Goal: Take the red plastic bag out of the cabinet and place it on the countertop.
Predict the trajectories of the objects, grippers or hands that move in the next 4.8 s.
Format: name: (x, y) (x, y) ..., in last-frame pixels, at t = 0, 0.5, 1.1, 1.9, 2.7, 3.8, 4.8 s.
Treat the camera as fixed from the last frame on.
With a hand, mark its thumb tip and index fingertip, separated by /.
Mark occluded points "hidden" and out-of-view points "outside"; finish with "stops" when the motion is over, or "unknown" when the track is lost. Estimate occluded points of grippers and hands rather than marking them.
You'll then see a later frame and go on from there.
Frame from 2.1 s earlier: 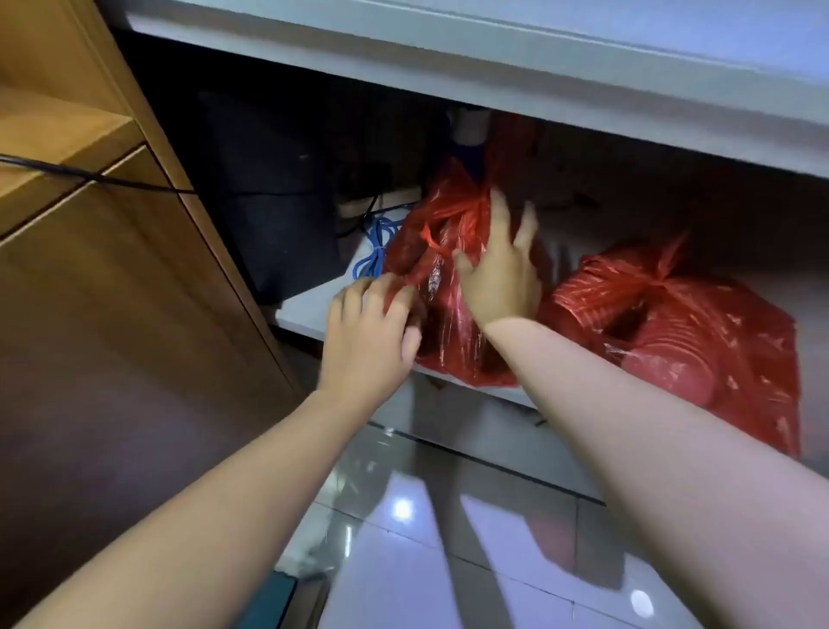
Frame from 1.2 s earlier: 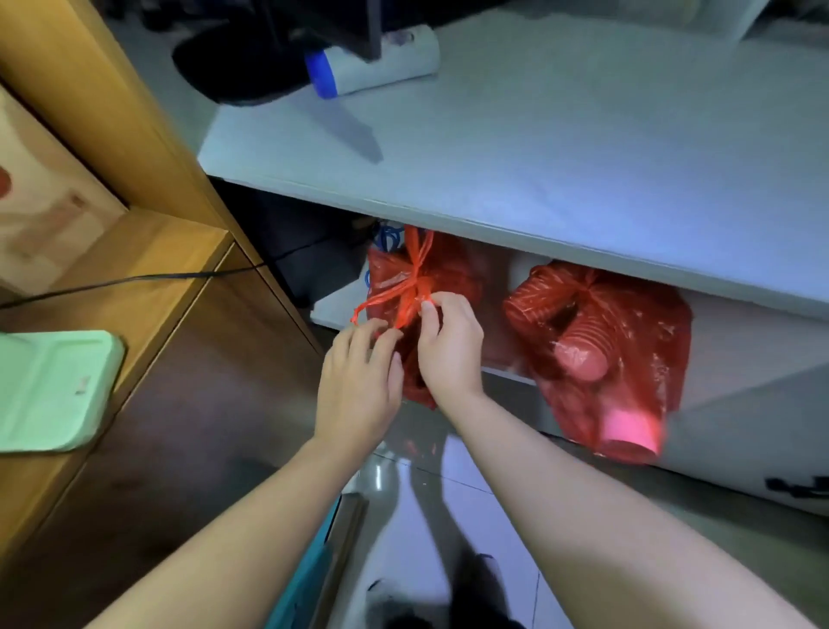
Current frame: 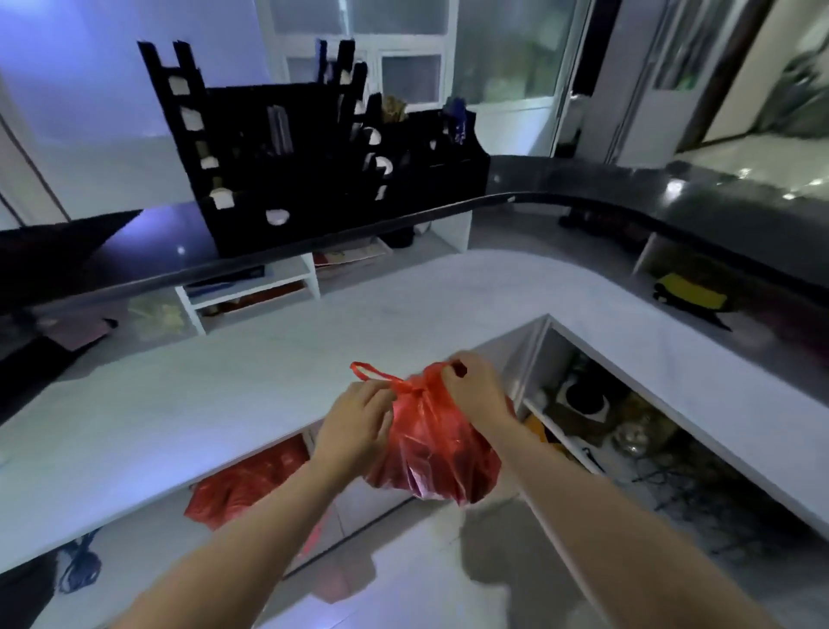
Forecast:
red plastic bag of lids: (434, 441) (579, 329) (622, 276) (627, 298) (621, 293) stops
left hand: (389, 408)/(395, 398) (552, 266)/(549, 269) (596, 218)/(593, 224) (605, 240)/(596, 249) (389, 370)/(386, 389) outside/(63, 622) (207, 558)/(209, 537)
right hand: (448, 369)/(443, 373) (611, 243)/(604, 246) (667, 207)/(659, 209) (656, 227)/(651, 231) (422, 328)/(435, 329) (124, 580)/(147, 576) (257, 524)/(266, 510)

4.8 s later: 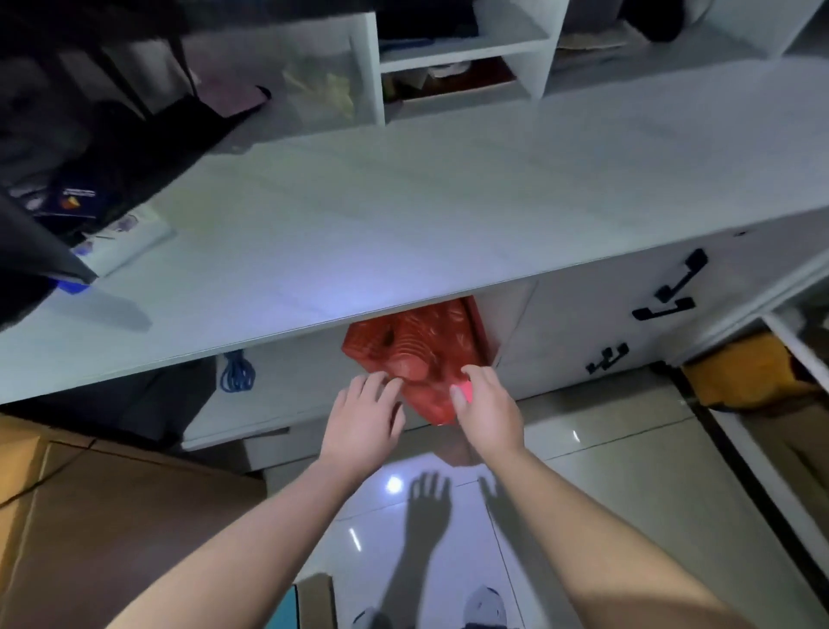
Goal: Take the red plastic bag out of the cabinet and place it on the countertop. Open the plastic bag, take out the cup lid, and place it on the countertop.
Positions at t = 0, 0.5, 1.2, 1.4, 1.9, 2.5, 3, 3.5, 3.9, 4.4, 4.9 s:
red plastic bag of cups: (417, 353) (420, 352) (423, 399) (458, 449) (748, 585) outside outside outside outside outside outside
left hand: (396, 414)/(395, 388) (411, 418)/(415, 383) (417, 440)/(413, 394) (451, 472)/(444, 427) (781, 618)/(779, 523) outside outside outside outside outside outside
right hand: (455, 389)/(462, 374) (438, 372)/(449, 357) (452, 395)/(443, 388) (496, 425)/(482, 413) outside unknown

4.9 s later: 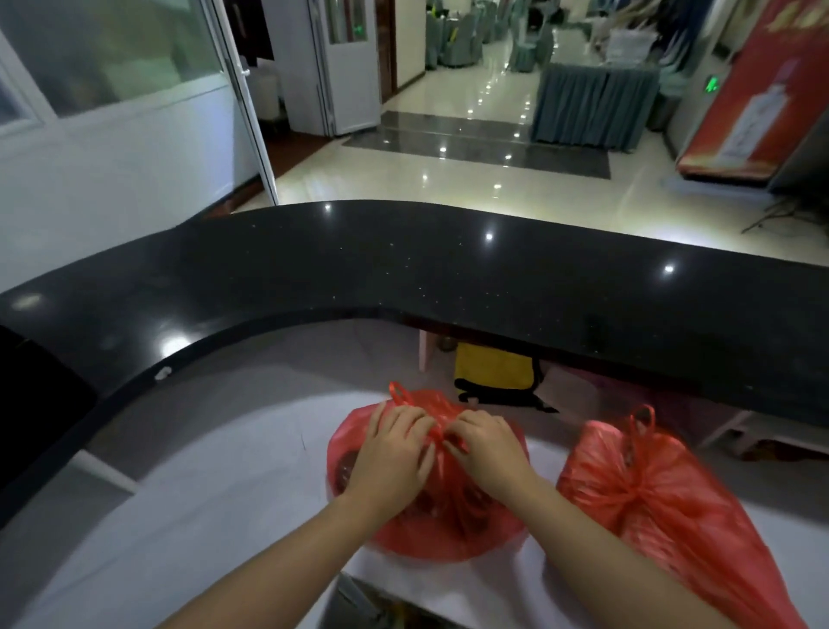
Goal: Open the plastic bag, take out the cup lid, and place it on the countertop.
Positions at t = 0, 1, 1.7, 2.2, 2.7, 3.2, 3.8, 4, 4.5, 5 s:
red plastic bag of lids: (430, 482) (439, 474) (428, 467) (433, 468) (432, 480) (439, 470) (439, 473) (439, 475) (440, 483) (430, 511)
left hand: (429, 446)/(433, 427) (454, 419)/(454, 418) (424, 395)/(422, 403) (373, 395)/(385, 407) (433, 446)/(429, 449) (348, 441)/(356, 426) (339, 421)/(344, 426) (320, 450)/(333, 440) (394, 455)/(382, 424) (375, 486)/(379, 484)
right hand: (444, 442)/(444, 431) (460, 430)/(466, 428) (476, 461)/(478, 457) (524, 444)/(517, 451) (457, 429)/(463, 433) (544, 424)/(530, 405) (531, 486)/(515, 487) (565, 499)/(553, 497) (476, 477)/(477, 424) (496, 489)/(482, 451)

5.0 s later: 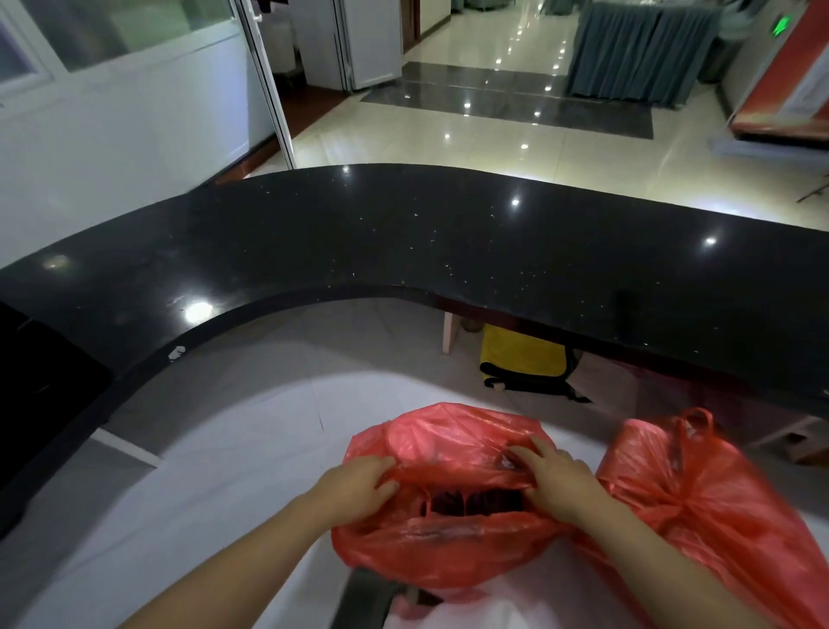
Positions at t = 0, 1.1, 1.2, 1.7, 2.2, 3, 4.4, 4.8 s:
red plastic bag of lids: (451, 499) (456, 498) (453, 495) (464, 491) (474, 493) (477, 488) (414, 395) (414, 395)
stack of white cup lids: hidden (410, 434) (410, 434) (404, 447) (405, 446) (409, 432) outside outside
left hand: (396, 480)/(399, 476) (369, 420)/(367, 402) (369, 413)/(374, 386) (390, 496)/(381, 416) (382, 468)/(392, 409) (389, 467)/(394, 407) outside outside
right hand: (524, 487)/(509, 445) (487, 412)/(483, 399) (481, 402)/(480, 385) (404, 453)/(388, 423) (414, 453)/(390, 424) (406, 463)/(391, 410) outside outside

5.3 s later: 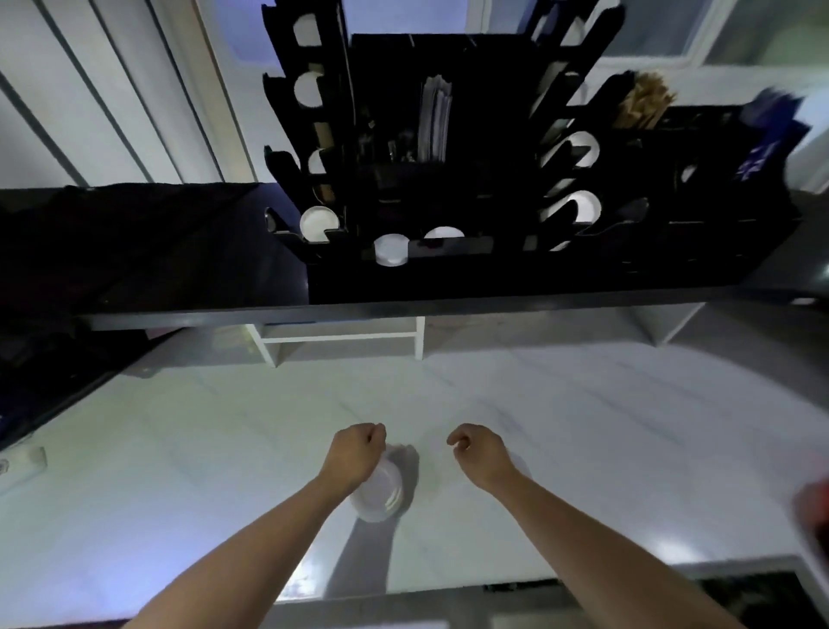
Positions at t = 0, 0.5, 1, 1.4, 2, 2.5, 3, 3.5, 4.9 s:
red plastic bag of lids: (816, 512) (816, 512) (816, 512) (820, 606) (828, 619) outside outside outside outside
stack of white cup lids: hidden outside outside outside outside outside outside outside (512, 453)
left hand: (372, 432)/(366, 458) (595, 424)/(593, 446) outside outside outside outside outside outside (453, 448)/(475, 447)
right hand: (469, 447)/(450, 448) (682, 440)/(692, 456) outside outside outside outside outside outside (538, 443)/(540, 444)

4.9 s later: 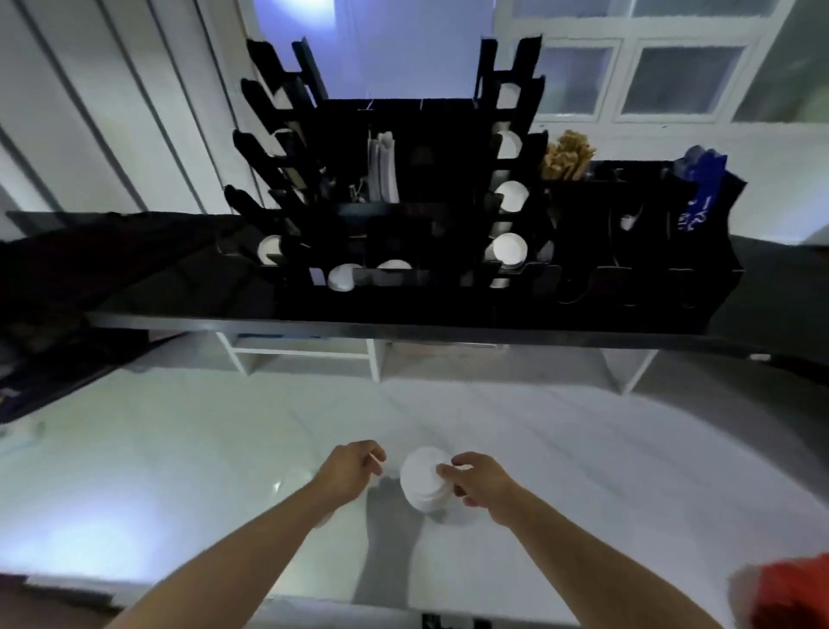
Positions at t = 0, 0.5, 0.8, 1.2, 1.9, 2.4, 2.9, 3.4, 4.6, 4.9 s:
red plastic bag of lids: (793, 594) (793, 594) (793, 594) (793, 594) outside outside outside outside outside outside
stack of white cup lids: (427, 479) (369, 499) stops
stack of black cup lids: hidden hidden hidden hidden hidden outside outside outside outside (663, 513)
left hand: (360, 463)/(381, 465) (322, 469)/(321, 487) (426, 454)/(412, 472) (709, 536)/(680, 544) outside outside outside outside outside (626, 499)/(622, 503)
right hand: (439, 468)/(449, 471) (400, 482)/(397, 490) (502, 483)/(495, 479) outside outside outside outside outside outside (687, 517)/(691, 520)

